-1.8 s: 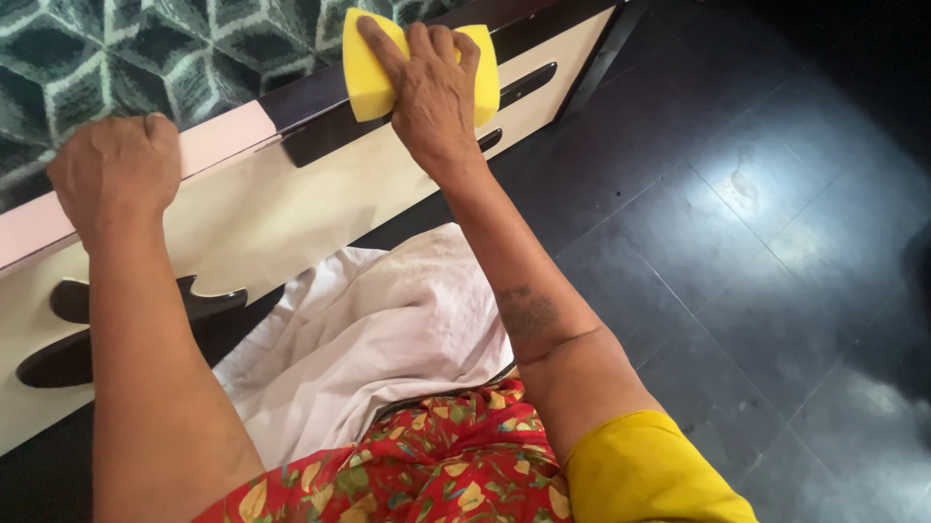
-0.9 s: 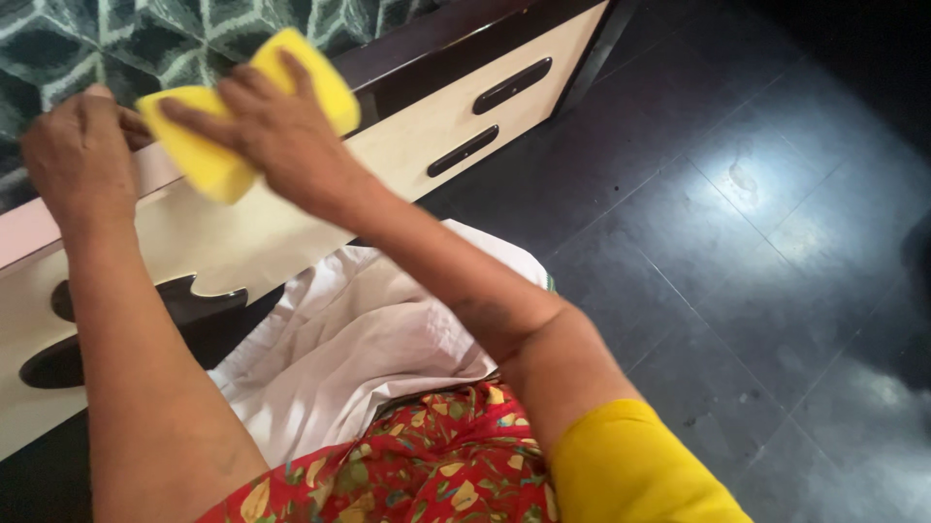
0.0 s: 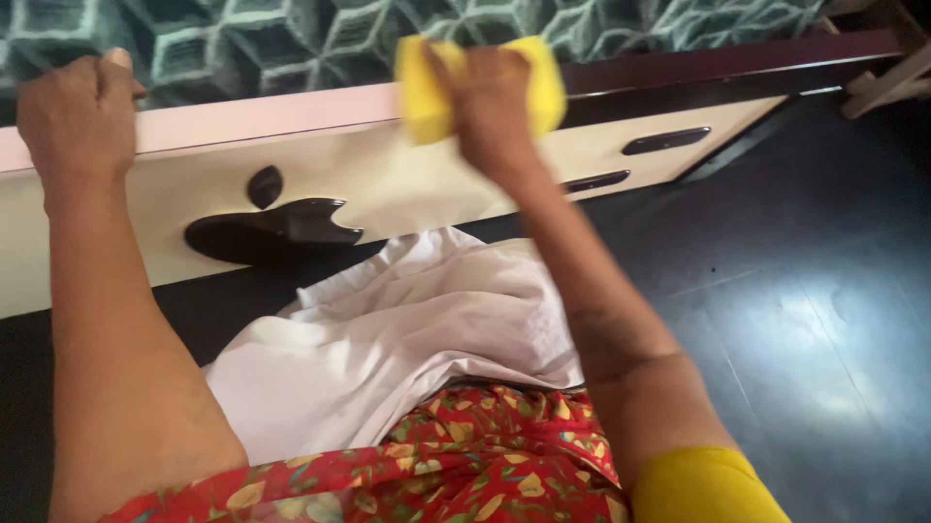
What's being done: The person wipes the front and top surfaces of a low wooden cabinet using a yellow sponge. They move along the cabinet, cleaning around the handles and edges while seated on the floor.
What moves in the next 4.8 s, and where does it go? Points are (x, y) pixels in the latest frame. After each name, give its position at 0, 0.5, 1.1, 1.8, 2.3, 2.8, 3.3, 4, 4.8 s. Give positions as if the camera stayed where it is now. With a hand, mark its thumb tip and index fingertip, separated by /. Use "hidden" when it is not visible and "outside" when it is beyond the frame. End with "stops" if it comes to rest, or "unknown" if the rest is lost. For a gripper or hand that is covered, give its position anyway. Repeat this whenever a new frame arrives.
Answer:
yellow sponge: (482, 87) (268, 106) (299, 83) (190, 99) (594, 86) (41, 128) outside (432, 101) (276, 79)
left hand: (119, 54)/(134, 90) outside/(43, 90) outside outside outside outside outside (431, 79)/(374, 12) (316, 84)/(319, 26)
right hand: (466, 110)/(431, 46) (285, 153)/(215, 68) (313, 148)/(252, 64) (217, 152)/(121, 73) (571, 125)/(570, 43) (72, 185)/outside outside (407, 125)/(395, 73) (513, 19)/(534, 25)

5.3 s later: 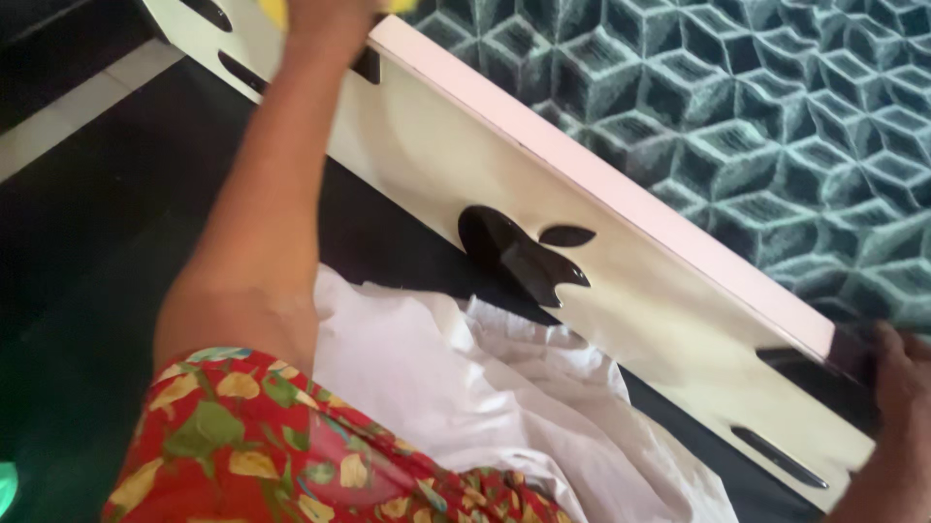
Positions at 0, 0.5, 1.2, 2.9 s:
yellow sponge: (335, 7) (326, 38) (315, 80) (576, 253)
right hand: (881, 329)/(875, 339) (869, 350)/(855, 354) (891, 353)/(882, 349) (870, 313)/(865, 299)

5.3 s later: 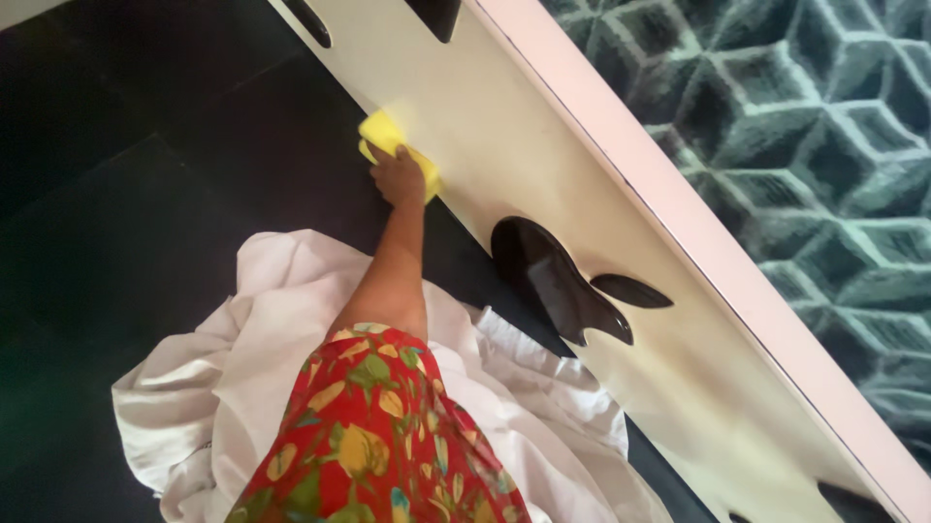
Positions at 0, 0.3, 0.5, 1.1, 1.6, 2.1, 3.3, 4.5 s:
yellow sponge: (400, 154) (440, 180) (449, 162) (467, 134) (469, 212) (496, 225) (533, 274) (456, 98)
left hand: (403, 147)/(366, 141) (441, 169)/(403, 166) (450, 154)/(410, 147) (478, 136)/(427, 110) (473, 197)/(432, 184) (501, 216)/(464, 202) (527, 290)/(558, 298) (472, 119)/(426, 58)

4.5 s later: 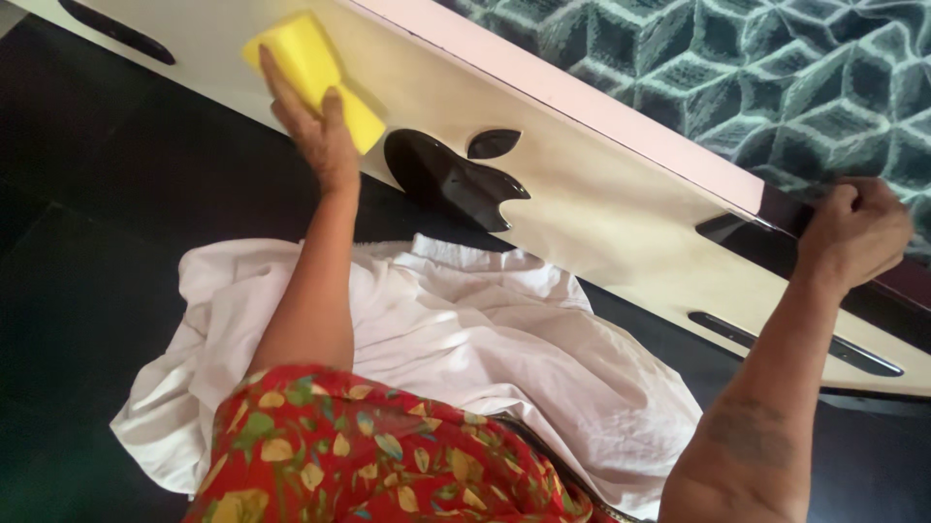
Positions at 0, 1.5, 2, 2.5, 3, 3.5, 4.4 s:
yellow sponge: (313, 83) (605, 161) (559, 224) (542, 253) (619, 214) (557, 266) (733, 288)
left hand: (336, 97)/(268, 56) (564, 53)/(550, 51) (561, 59)/(542, 68) (553, 45)/(531, 56) unknown
right hand: (850, 206)/(842, 188) (585, 183)/(551, 146) (542, 242)/(520, 221) (525, 261)/(505, 242) (591, 229)/(576, 202) (529, 274)/(519, 260) (727, 302)/(740, 267)

